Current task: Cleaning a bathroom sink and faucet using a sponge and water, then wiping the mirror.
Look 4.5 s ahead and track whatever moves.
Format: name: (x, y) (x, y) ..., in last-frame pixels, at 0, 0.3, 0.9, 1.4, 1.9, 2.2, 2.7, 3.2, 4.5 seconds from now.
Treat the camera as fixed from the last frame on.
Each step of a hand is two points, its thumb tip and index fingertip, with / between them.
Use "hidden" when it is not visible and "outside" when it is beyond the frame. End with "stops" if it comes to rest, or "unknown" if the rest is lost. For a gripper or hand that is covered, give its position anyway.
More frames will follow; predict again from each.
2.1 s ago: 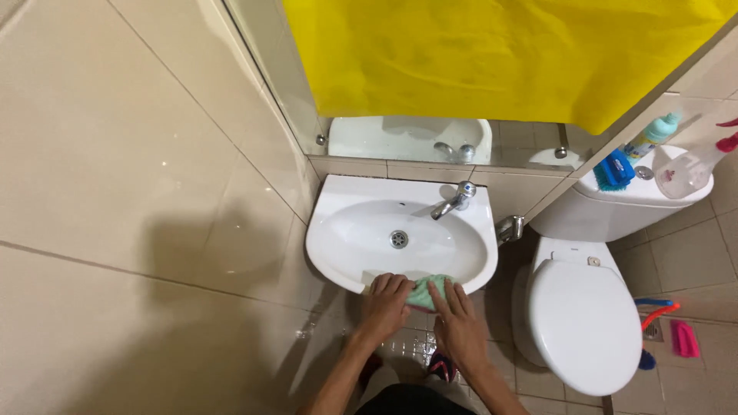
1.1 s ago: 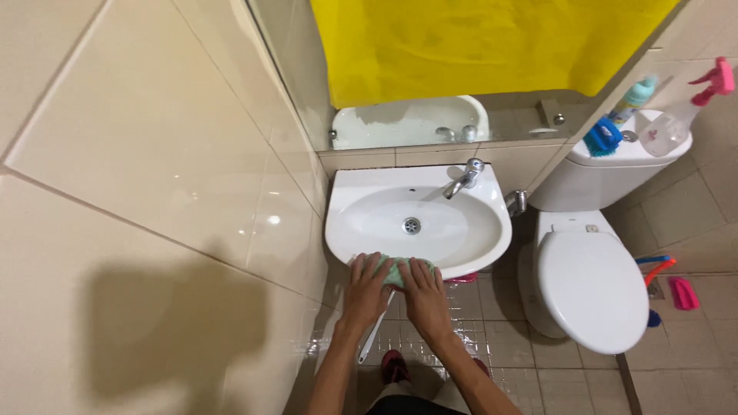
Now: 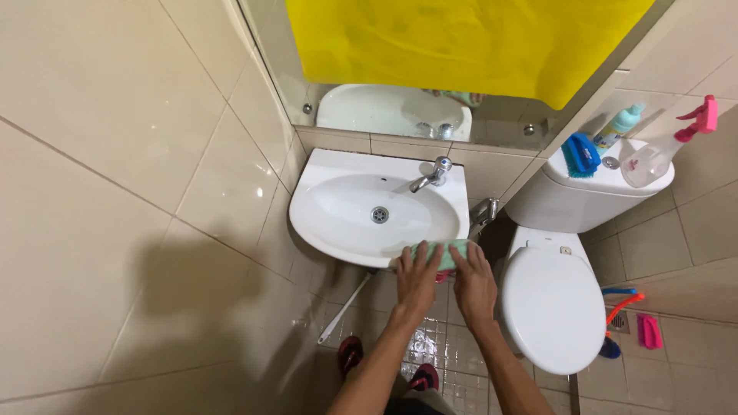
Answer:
green and pink sponge: (444, 255) (448, 256) (397, 261) (358, 256) (326, 252) (319, 232) (319, 231) (338, 246) (414, 247)
left hand: (425, 281)/(439, 245) (439, 278)/(456, 253) (380, 272)/(404, 259) (344, 263)/(364, 254) (308, 252)/(327, 240) (301, 240)/(310, 221) (321, 245)/(305, 227) (343, 257)/(324, 245) (403, 262)/(398, 244)
right hand: (461, 270)/(453, 247) (458, 274)/(472, 253) (402, 278)/(401, 266) (357, 275)/(361, 271) (330, 271)/(339, 269) (329, 241)/(334, 230) (335, 230)/(318, 208) (348, 245)/(332, 227) (434, 246)/(421, 233)

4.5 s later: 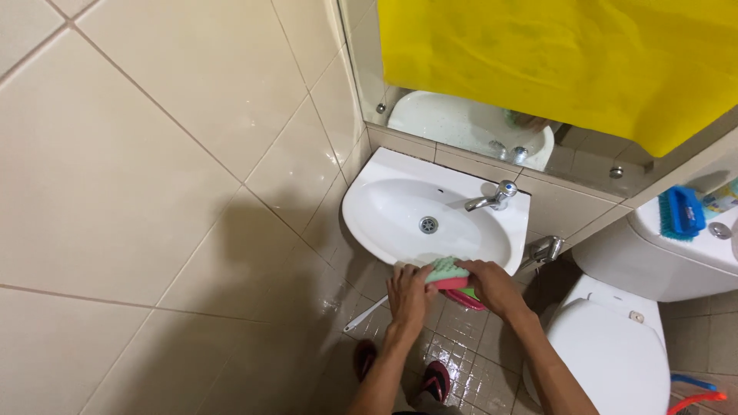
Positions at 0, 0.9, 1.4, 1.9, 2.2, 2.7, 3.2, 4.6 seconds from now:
green and pink sponge: (446, 274) (383, 239) (360, 219) (352, 204) (360, 184) (385, 150) (361, 160) (379, 189)
left hand: (430, 286)/(430, 266) (361, 234)/(373, 222) (348, 221)/(352, 201) (349, 216)/(338, 191) (355, 199)/(347, 180) (365, 156)/(376, 143) (355, 187)/(354, 165) (367, 204)/(376, 188)
right hand: (468, 279)/(457, 262) (396, 254)/(399, 228) (358, 240)/(371, 218) (357, 222)/(367, 203) (371, 198)/(374, 177) (398, 164)/(400, 149) (373, 166)/(367, 150) (393, 206)/(397, 189)

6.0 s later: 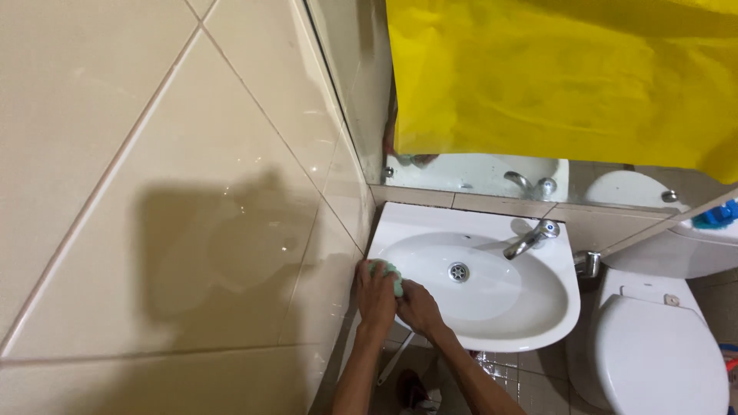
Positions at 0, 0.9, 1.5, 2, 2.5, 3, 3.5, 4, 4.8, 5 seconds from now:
green and pink sponge: (392, 279) (440, 329) (494, 328) (521, 307) (516, 277) (557, 261) (562, 289) (533, 326) (497, 320) (495, 319)
left hand: (392, 288)/(394, 278) (429, 333)/(437, 317) (479, 337)/(480, 317) (512, 319)/(498, 302) (511, 292)/(494, 281) (541, 281)/(531, 259) (551, 315)/(545, 305) (513, 328)/(509, 326) (479, 318)/(481, 316) (476, 317)/(479, 315)
right hand: (394, 296)/(395, 291) (452, 332)/(452, 333) (515, 333)/(519, 329) (549, 304)/(533, 291) (546, 279)/(527, 261) (583, 271)/(571, 255) (583, 291)/(575, 285) (557, 325)/(555, 320) (513, 321)/(510, 321) (511, 318)/(509, 319)

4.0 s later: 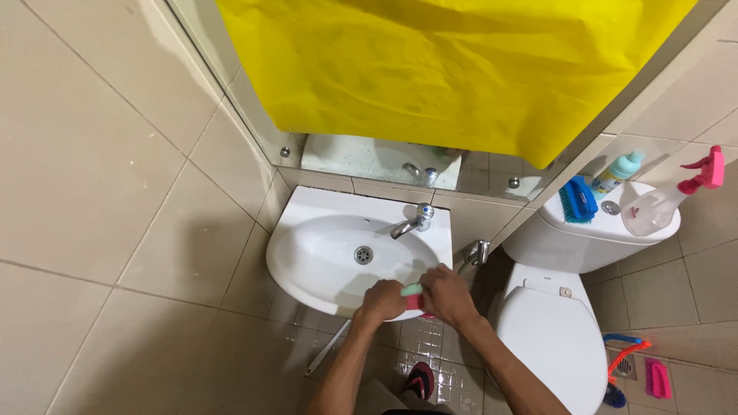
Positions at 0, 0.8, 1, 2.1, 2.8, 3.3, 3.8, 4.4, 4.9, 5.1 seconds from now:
green and pink sponge: (413, 296) (391, 295) (388, 294) (335, 298) (322, 293) (303, 287) (297, 278) (326, 294) (373, 302) (391, 300)
left hand: (400, 300)/(398, 299) (376, 294)/(378, 292) (372, 294)/(375, 291) (318, 301)/(322, 296) (308, 297)/(311, 288) (295, 274)/(295, 269) (291, 258)/(286, 260) (309, 299)/(313, 294) (356, 311)/(359, 295) (377, 307)/(376, 295)
right hand: (426, 292)/(426, 288) (404, 295)/(402, 296) (401, 292)/(400, 294) (345, 305)/(350, 302) (331, 301)/(336, 299) (303, 300)/(311, 281) (302, 284)/(300, 272) (337, 302)/(336, 293) (383, 305)/(376, 297) (404, 299)/(396, 290)

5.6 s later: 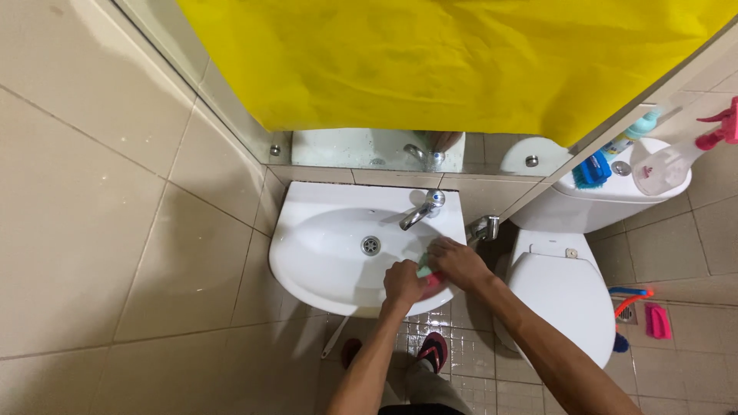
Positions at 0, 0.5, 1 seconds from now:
green and pink sponge: (430, 276) (435, 280) (413, 290)
left hand: (427, 282)/(417, 272) (428, 287)/(425, 279) (404, 301)/(401, 295)
right hand: (441, 265)/(430, 258) (444, 273)/(434, 266) (427, 289)/(426, 280)

